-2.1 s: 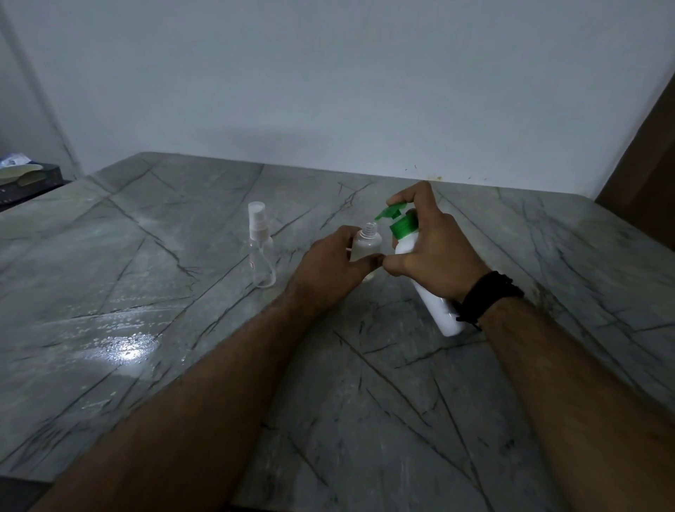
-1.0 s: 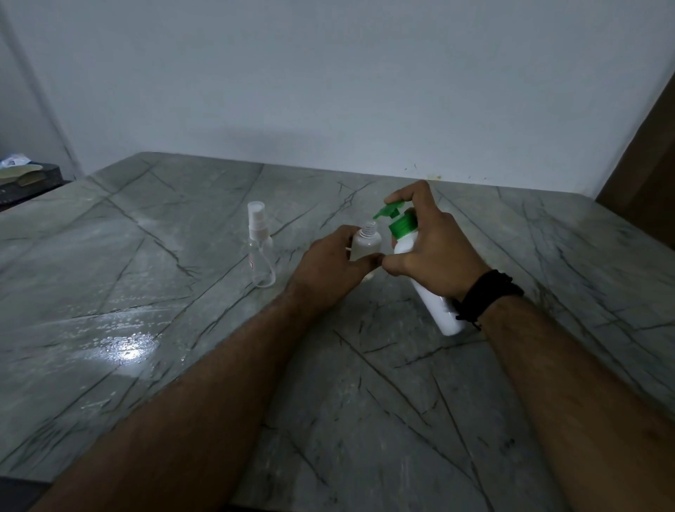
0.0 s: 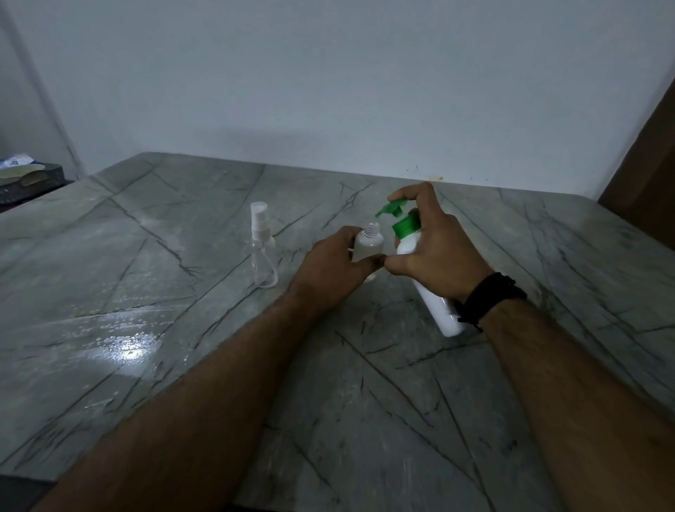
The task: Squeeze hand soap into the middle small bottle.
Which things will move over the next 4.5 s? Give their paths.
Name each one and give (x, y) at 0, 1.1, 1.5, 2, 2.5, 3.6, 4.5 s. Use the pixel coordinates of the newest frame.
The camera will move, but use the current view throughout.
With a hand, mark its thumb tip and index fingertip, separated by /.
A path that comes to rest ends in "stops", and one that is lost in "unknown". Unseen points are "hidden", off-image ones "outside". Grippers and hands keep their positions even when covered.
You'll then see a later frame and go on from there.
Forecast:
white soap bottle with green pump: (423, 272) (422, 273) (421, 272) (420, 273) (422, 272) (439, 246) (444, 234)
left hand: (386, 256)/(366, 229) (385, 256)/(365, 230) (386, 256)/(366, 231) (385, 255)/(366, 230) (385, 255)/(365, 229) (391, 251)/(359, 204) (358, 249)/(347, 215)
right hand: (382, 264)/(391, 202) (383, 263)/(391, 205) (383, 264)/(391, 206) (380, 265)/(389, 205) (382, 264)/(390, 199) (394, 221)/(458, 164) (434, 199)/(496, 157)

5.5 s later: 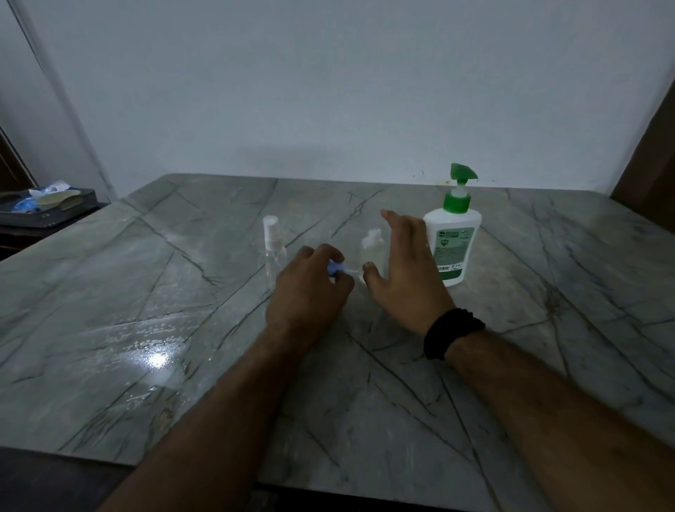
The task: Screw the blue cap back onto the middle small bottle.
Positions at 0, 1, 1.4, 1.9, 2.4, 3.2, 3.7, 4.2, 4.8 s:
blue spray cap with dip tube: (334, 268) (345, 181) (365, 214) (371, 228) (372, 231) (372, 220) (371, 229) stops
left hand: (350, 272)/(342, 258) (355, 192)/(353, 175) (365, 221)/(372, 209) (386, 229)/(362, 228) (396, 222)/(357, 225) (385, 237)/(381, 223) (385, 227)/(372, 218) (376, 238)/(377, 219) (384, 240)/(366, 209)
right hand: (364, 266)/(383, 212) (364, 260)/(384, 223) (358, 263)/(392, 216) stops

